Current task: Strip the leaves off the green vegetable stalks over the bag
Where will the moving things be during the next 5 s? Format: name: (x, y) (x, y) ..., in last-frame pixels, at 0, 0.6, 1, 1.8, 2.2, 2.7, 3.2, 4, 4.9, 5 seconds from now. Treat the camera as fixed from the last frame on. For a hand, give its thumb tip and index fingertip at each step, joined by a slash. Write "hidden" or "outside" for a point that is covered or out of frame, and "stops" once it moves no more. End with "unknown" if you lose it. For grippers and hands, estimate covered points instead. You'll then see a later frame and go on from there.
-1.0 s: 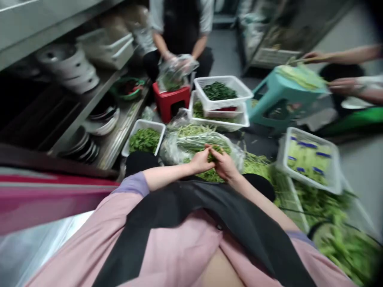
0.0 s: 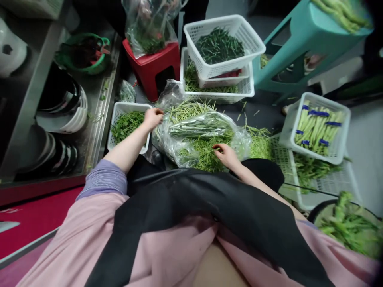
clear plastic bag of greens: (200, 140) (200, 140) (203, 139) (206, 142) (229, 170) stops
long green stalk with broad leaf: hidden hidden hidden hidden (217, 128) (168, 95) (179, 107) (180, 110) (176, 115) (178, 114)
right hand: (214, 151)/(211, 148) (211, 156)/(209, 154) (211, 150)/(209, 149) (219, 139)/(216, 137) (220, 139)/(214, 133) (217, 153)/(212, 147) (225, 139)/(215, 134) (213, 152)/(212, 148) (218, 139)/(213, 133) (219, 140)/(212, 141)

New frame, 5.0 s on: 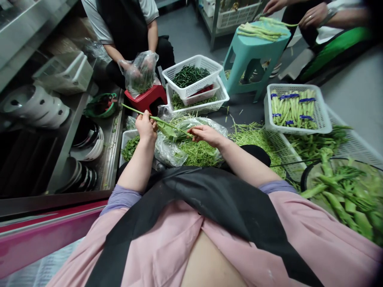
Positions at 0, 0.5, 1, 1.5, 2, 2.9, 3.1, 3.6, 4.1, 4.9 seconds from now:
long green stalk with broad leaf: (154, 119) (151, 118) (166, 122) (171, 124) (174, 127) (191, 141) (199, 144) (204, 151) (205, 153) (207, 155)
left hand: (148, 105)/(148, 116) (145, 104)/(147, 116) (167, 112)/(164, 120) (163, 111)/(161, 119) (174, 114)/(169, 122) (182, 119)/(177, 125) (186, 126)/(179, 128) (186, 125)/(183, 128) (187, 131)/(184, 134) (195, 146)/(194, 145)
right hand: (191, 131)/(188, 134) (198, 135)/(201, 142) (187, 141)/(185, 145) (195, 137)/(199, 139) (186, 141)/(187, 141) (188, 135)/(188, 137) (187, 137)/(187, 140) (191, 138)/(192, 140) unknown

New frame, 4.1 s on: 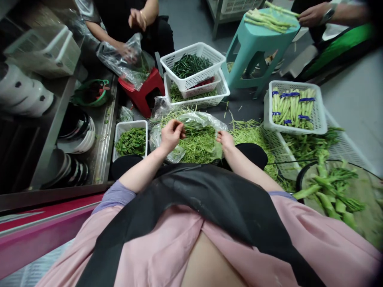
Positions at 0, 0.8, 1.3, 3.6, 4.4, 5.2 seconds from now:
left hand: (187, 127)/(184, 129) (194, 142)/(194, 141) (195, 144)/(195, 144) (216, 124)/(213, 123) (188, 143)/(194, 140) (185, 136)/(185, 139)

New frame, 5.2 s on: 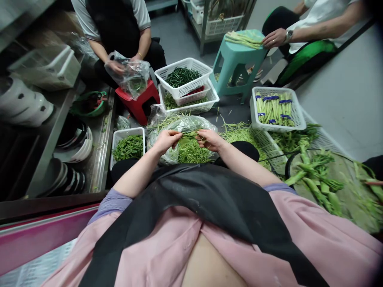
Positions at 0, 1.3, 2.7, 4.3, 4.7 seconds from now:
clear plastic bag of greens: (184, 140) (183, 140) (185, 144) (184, 132) (184, 132)
bunch of green stalks: (186, 126) (186, 126) (173, 125) (178, 128) (180, 126)
left hand: (182, 135)/(182, 138) (160, 141)/(162, 139) (155, 136)/(153, 137) (176, 128)/(177, 130) (179, 128)/(178, 131)
right hand: (194, 132)/(196, 134) (188, 142)/(183, 142) (181, 130)/(173, 123) (183, 134)/(174, 129) (185, 133)/(178, 131)

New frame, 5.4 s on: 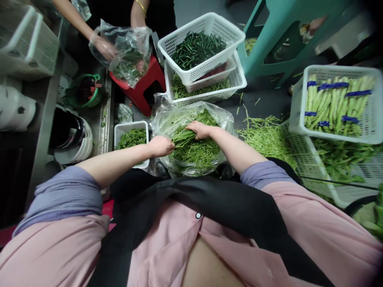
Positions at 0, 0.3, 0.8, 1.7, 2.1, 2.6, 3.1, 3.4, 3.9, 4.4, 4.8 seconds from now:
bunch of green stalks: (187, 135) (185, 139) (188, 141) (186, 145) (189, 137) (195, 135) (195, 135) (196, 133) (198, 130) (182, 116) (186, 130)
left hand: (172, 149)/(168, 152) (163, 159)/(157, 162) (173, 150)/(172, 151) (163, 142)/(161, 145) (155, 147)/(149, 153) (172, 140)/(174, 137) (181, 137)/(182, 129) (180, 133)/(183, 130) (164, 128)/(167, 126) (166, 149)/(168, 148) (175, 155)/(176, 156)
right hand: (195, 139)/(183, 132) (193, 141)/(182, 136) (195, 146)/(181, 135) (195, 146)/(187, 141) (195, 142)/(188, 136) (203, 139)/(195, 129) (202, 139)/(195, 129) (202, 139)/(196, 129) (200, 137)/(197, 124) (188, 125)/(185, 111) (186, 138)/(176, 126)

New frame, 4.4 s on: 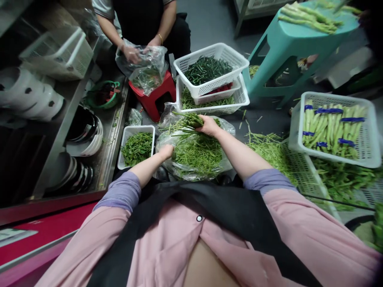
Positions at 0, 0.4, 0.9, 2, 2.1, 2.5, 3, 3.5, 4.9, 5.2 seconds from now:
bunch of green stalks: (190, 122) (192, 135) (195, 137) stops
slender leafy green stalk: hidden hidden hidden hidden hidden (205, 132) (198, 130) (174, 144) (184, 152) (138, 148)
left hand: (171, 151)/(173, 151) (180, 158)/(180, 159) (185, 140)/(186, 135) (204, 141)/(204, 140) (207, 143)/(207, 144) (209, 143)/(209, 142) (192, 136)/(191, 137) (165, 152)/(162, 153) (170, 156)/(171, 155) (145, 148)/(141, 142)
right hand: (194, 131)/(193, 119) (191, 144)/(183, 131) (206, 160)/(200, 155) (206, 166)/(201, 155) (206, 166)/(201, 156) (207, 167)/(201, 156) (208, 164)/(202, 153) (215, 154)/(206, 149) (204, 156)/(195, 150) (211, 153)/(207, 149)

